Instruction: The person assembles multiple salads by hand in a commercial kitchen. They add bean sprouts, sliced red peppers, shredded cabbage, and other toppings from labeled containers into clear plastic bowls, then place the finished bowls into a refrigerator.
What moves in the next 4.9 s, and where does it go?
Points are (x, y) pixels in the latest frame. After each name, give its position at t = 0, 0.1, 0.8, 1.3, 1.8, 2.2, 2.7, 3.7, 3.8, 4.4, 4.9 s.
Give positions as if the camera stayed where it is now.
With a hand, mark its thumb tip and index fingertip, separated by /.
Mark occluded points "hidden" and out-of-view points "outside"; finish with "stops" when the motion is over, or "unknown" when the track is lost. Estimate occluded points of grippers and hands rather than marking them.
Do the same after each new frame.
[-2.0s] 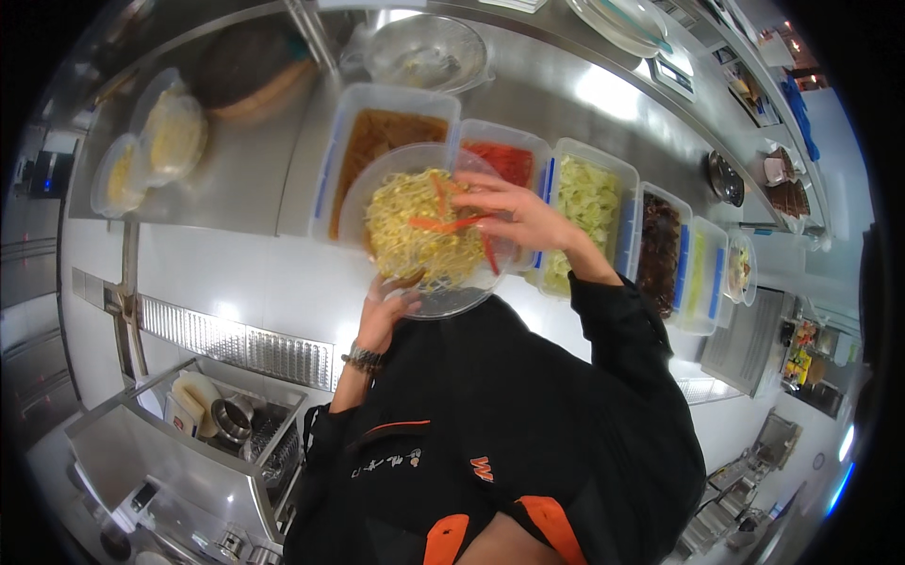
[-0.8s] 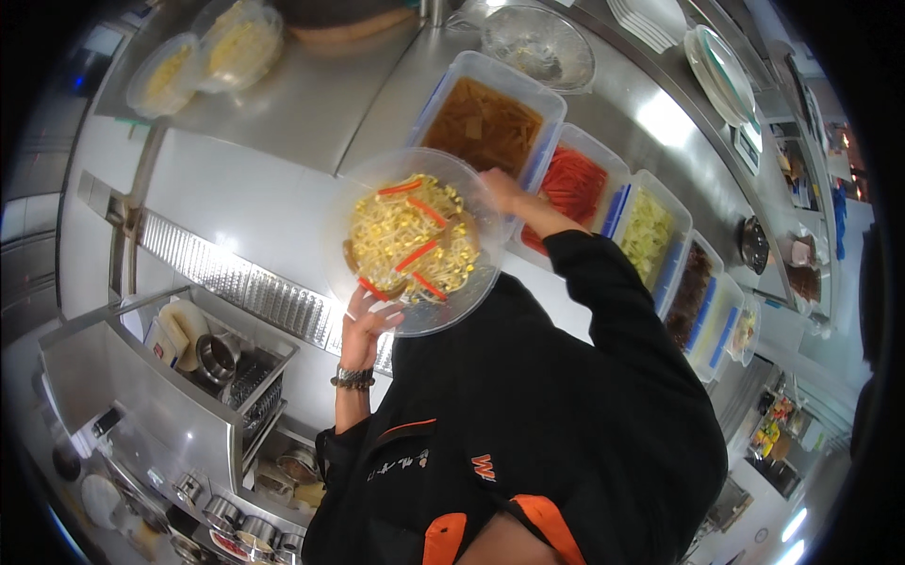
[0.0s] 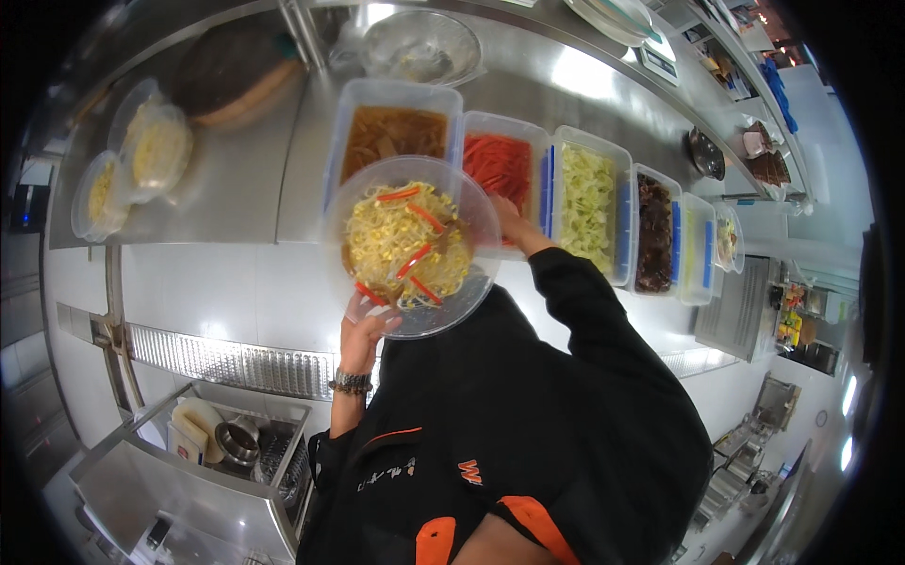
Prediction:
clear plastic bowl of bean sprouts: (410, 247) (412, 249) (446, 251) (485, 263) (512, 246) (515, 254) (571, 266) (608, 267) stops
handful of red pepper strips: (414, 256) (416, 260) (441, 265) (473, 279) (491, 276) (494, 282) (544, 291) hidden hidden hidden hidden
handful of pale green cabbage: hidden hidden (558, 189) (558, 185) (496, 217) (499, 234) (553, 243) (591, 238) stops
handful of black wood ear mushrooms: hidden hidden hidden hidden hidden hidden (629, 211) (592, 294) (591, 299) stops
left hand: (380, 320)/(371, 284) (380, 323)/(370, 288) (407, 333)/(400, 288) (456, 343)/(448, 306) (474, 314)/(461, 276) (473, 322)/(466, 281) (524, 333)/(518, 295) (576, 322)/(560, 290) stops
right hand: (473, 214)/(477, 208) (476, 211)/(478, 206) (538, 196)/(549, 162) (560, 189)/(556, 171) (584, 220)/(577, 195) (634, 247)/(639, 233) (620, 222)/(634, 189) (662, 250)/(657, 232) (662, 250)/(657, 235) (633, 292)/(633, 281) (675, 262)/(677, 251)

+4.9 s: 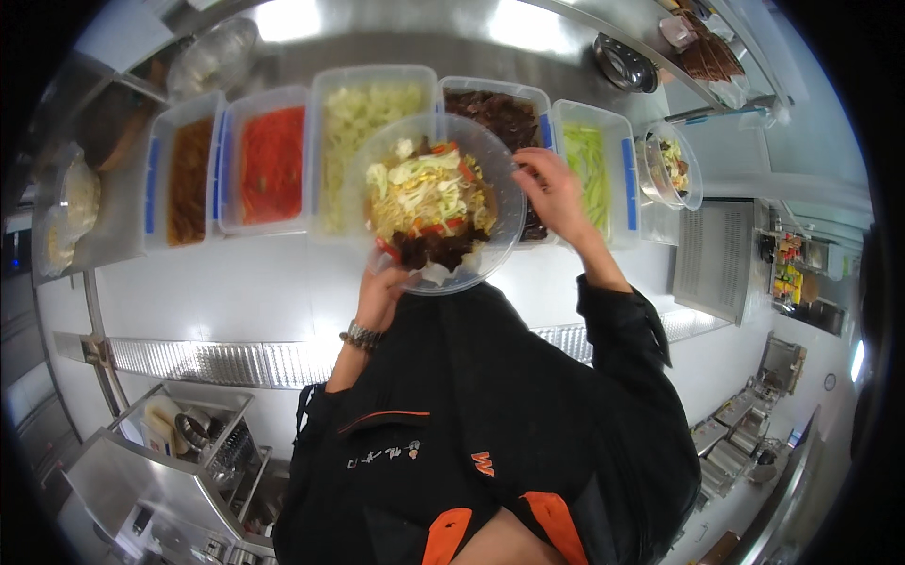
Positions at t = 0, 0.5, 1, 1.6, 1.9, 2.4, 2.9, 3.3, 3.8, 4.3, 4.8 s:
clear plastic bowl of bean sprouts: (436, 203) (436, 230) (501, 211) (604, 184) (661, 164) (681, 165) stops
handful of pale green cabbage: (420, 178) (422, 208) (490, 189) (596, 161) (663, 146) (684, 160) hidden hidden hidden hidden hidden
handful of black wood ear mushrooms: (436, 249) (444, 274) (500, 254) (595, 221) (645, 193) (666, 156) hidden hidden hidden hidden hidden
handful of green celery sticks: hidden (561, 204) (573, 186) (597, 191) (656, 177) (678, 164) hidden hidden hidden hidden hidden
left hand: (402, 274)/(394, 238) (410, 315)/(401, 274) (472, 285)/(458, 248) (567, 227)/(563, 194) (641, 162)/(629, 151) (564, 247)/(561, 237) (456, 293)/(450, 293) (323, 367)/(320, 365) (196, 347)/(197, 345) (90, 255)/(94, 254) (82, 216)/(85, 214)
right hand: (522, 178)/(522, 163) (548, 215)/(563, 187) (578, 188)/(575, 180) (652, 201)/(654, 181) (679, 220)/(669, 208) (687, 192)/(676, 191) (540, 152)/(526, 149) (285, 204)/(284, 201) (219, 209)/(216, 188) (223, 233)/(230, 220) (225, 199)/(236, 195)

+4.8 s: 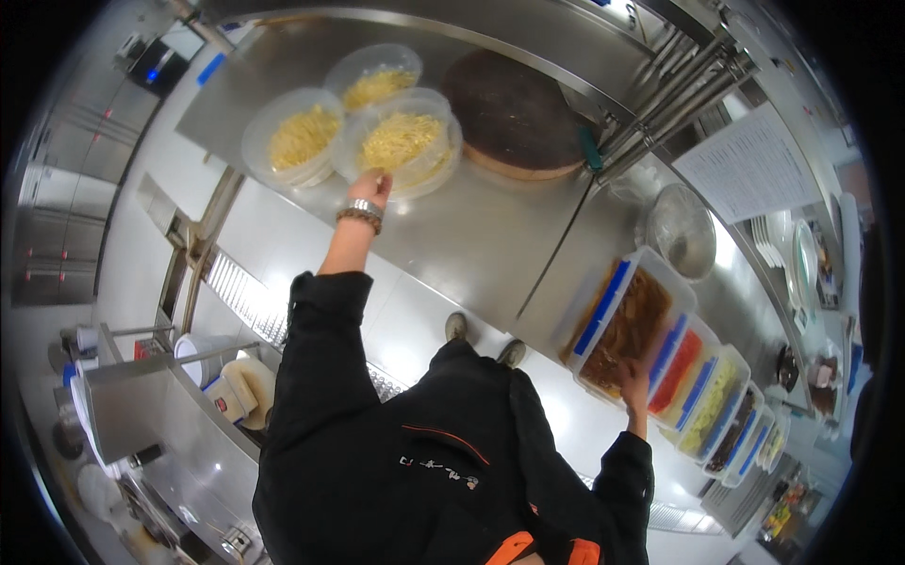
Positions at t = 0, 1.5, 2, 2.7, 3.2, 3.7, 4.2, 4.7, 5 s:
clear plastic bowl of bean sprouts: (399, 143) (611, 379) (612, 376) (613, 375) (622, 367) (623, 369) (624, 393) (635, 402) (639, 403)
handful of brown vegetable strips: (622, 370) (592, 329) (596, 328) (597, 327) (588, 323) (583, 328) (579, 361) (605, 359) (613, 360)
handful of red pepper strips: hidden hidden hidden hidden hidden hidden (644, 378) (690, 371) (713, 380)
left hand: (378, 168)/(378, 166) (548, 390)/(543, 380) (558, 391)/(551, 360) (563, 391)/(556, 357) (567, 391)/(552, 360) (562, 405)/(551, 370) (564, 436)/(553, 401) (574, 426)/(571, 392) (582, 425)/(580, 389)
right hand: (622, 364)/(622, 361) (610, 387)/(611, 376) (615, 389)/(614, 379) (615, 388)/(613, 379) (683, 362)/(683, 353) (689, 330)/(694, 315) (635, 384)/(640, 369) (692, 369)/(698, 356) (715, 380)/(719, 367)

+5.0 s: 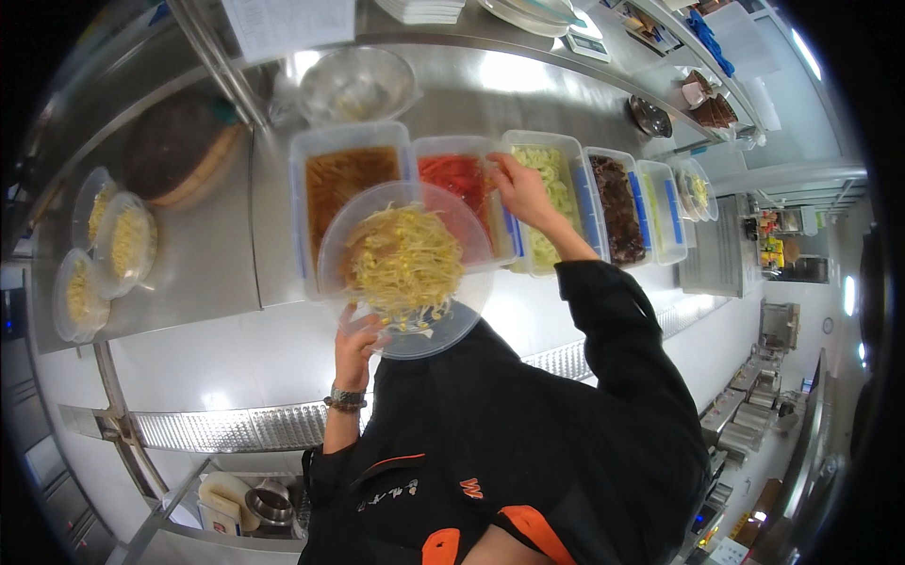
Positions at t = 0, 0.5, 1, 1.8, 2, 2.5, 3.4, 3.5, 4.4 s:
clear plastic bowl of bean sprouts: (404, 270) (451, 254) (465, 267) (505, 255) (518, 249) (521, 252) (556, 263) (554, 265) (560, 256)
handful of red pepper strips: (489, 177) (438, 258) (460, 271) (495, 261) (513, 270) (515, 267) (550, 269) stops
handful of pale green cabbage: hidden hidden (516, 204) (581, 190) (543, 228) (481, 256) (528, 262) stops
handful of black wood ear mushrooms: hidden hidden hidden hidden hidden hidden hidden (590, 208) (599, 246)
left hand: (371, 336)/(355, 302) (420, 315)/(397, 284) (458, 335)/(435, 310) (481, 313)/(452, 288) (493, 305)/(467, 276) (500, 309)/(488, 281) (549, 323)/(529, 296) (549, 323)/(530, 298) (551, 317)/(532, 290)
right hand: (489, 174)/(486, 159) (495, 212)/(485, 193) (509, 226)/(506, 187) (578, 211)/(574, 184) (578, 230)/(562, 202) (580, 223)/(574, 209) (591, 237)/(592, 204) (583, 233)/(579, 207) (599, 254)/(593, 240)

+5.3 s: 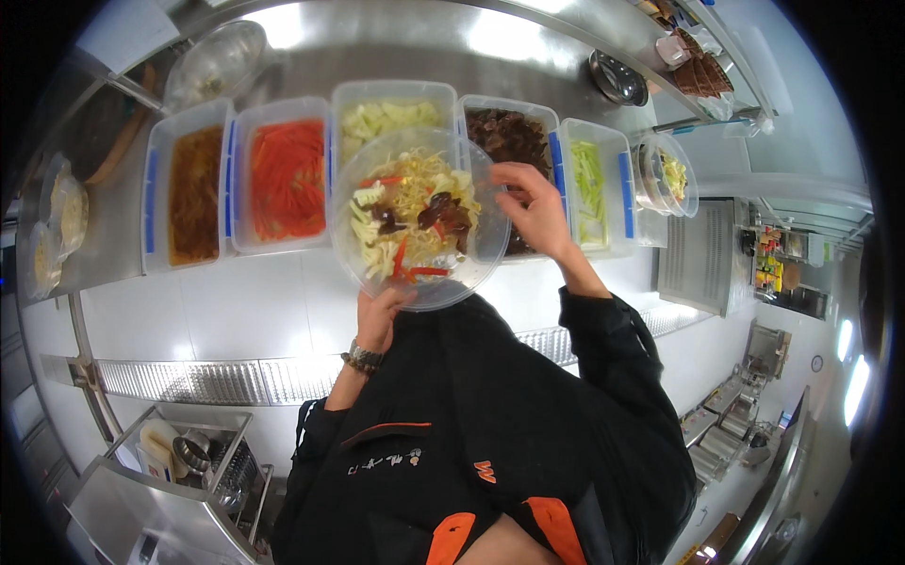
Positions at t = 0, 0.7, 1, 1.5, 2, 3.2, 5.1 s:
clear plastic bowl of bean sprouts: (421, 220) (414, 235) (432, 241) (493, 232) (502, 231) (514, 226) (584, 199)
handful of red pepper strips: (403, 251) (404, 269) (427, 280) (484, 266) (493, 264) (498, 255) (580, 222)
handful of pale green cabbage: (371, 233) (370, 244) (393, 250) (457, 238) (469, 234) (476, 229) (571, 190)
handful of black wood ear mushrooms: (440, 215) (436, 231) (451, 237) (513, 230) (522, 230) (534, 241) (613, 215)
handful of green celery sticks: hidden hidden hidden hidden (549, 197) (574, 213) (597, 193)
left hand: (399, 296)/(391, 262) (399, 313)/(386, 279) (424, 320)/(409, 287) (484, 303)/(467, 273) (491, 301)/(475, 268) (492, 288)/(484, 262) (570, 253)/(557, 218)
right hand: (503, 199)/(494, 170) (523, 212)/(521, 206) (549, 186)/(545, 180) (588, 193)/(585, 181) (540, 212)/(540, 177) (589, 218)/(587, 185) (639, 217)/(631, 197)

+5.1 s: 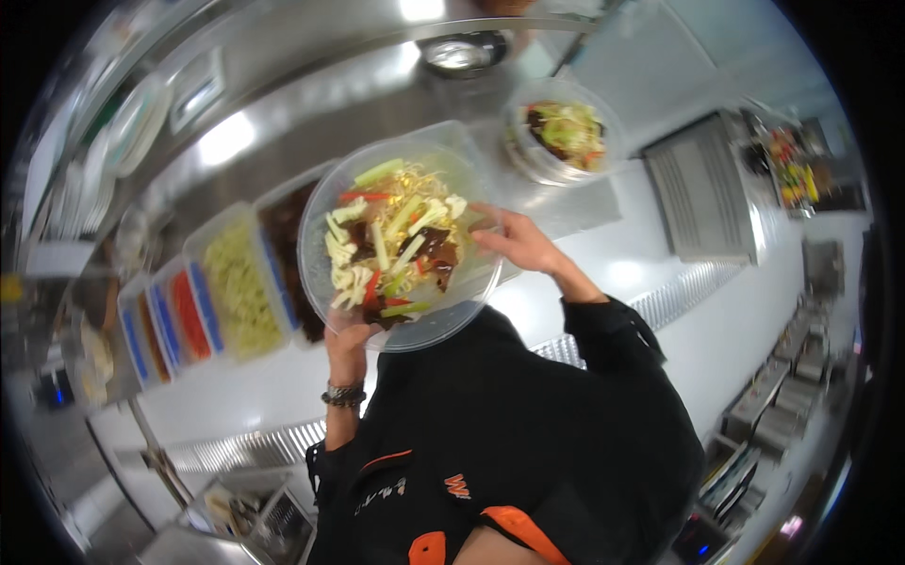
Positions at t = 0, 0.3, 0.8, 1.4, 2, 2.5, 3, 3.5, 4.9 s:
clear plastic bowl of bean sprouts: (402, 243) (540, 148) (573, 130) (582, 134) stops
clear plastic bowl of bean sprouts: (95, 353) (95, 353) (95, 353) (95, 353) (95, 353) (95, 353) (95, 353) (104, 343) (157, 382)
handful of black wood ear mushrooms: (431, 250) (566, 179) (583, 144) hidden hidden hidden hidden hidden hidden
handful of green celery sticks: (393, 237) (541, 152) (572, 124) hidden hidden hidden hidden hidden hidden
handful of brown vegetable strips: hidden hidden hidden hidden hidden hidden (204, 346) (193, 347) (173, 383)
left hand: (363, 329)/(358, 288) (474, 156)/(480, 154) (490, 308)/(492, 304) (387, 372)/(390, 370) (293, 451)/(294, 447) (217, 453)/(219, 450) (122, 385)/(126, 384) (120, 355)/(119, 354) (186, 417)/(186, 401)
right hand: (478, 232)/(474, 206) (616, 194)/(608, 178) (613, 170)/(618, 195) (355, 250)/(353, 250) (212, 368)/(206, 365) (190, 339)/(183, 325) (202, 356)/(197, 332) (188, 349)/(194, 342) (238, 335)/(240, 331)

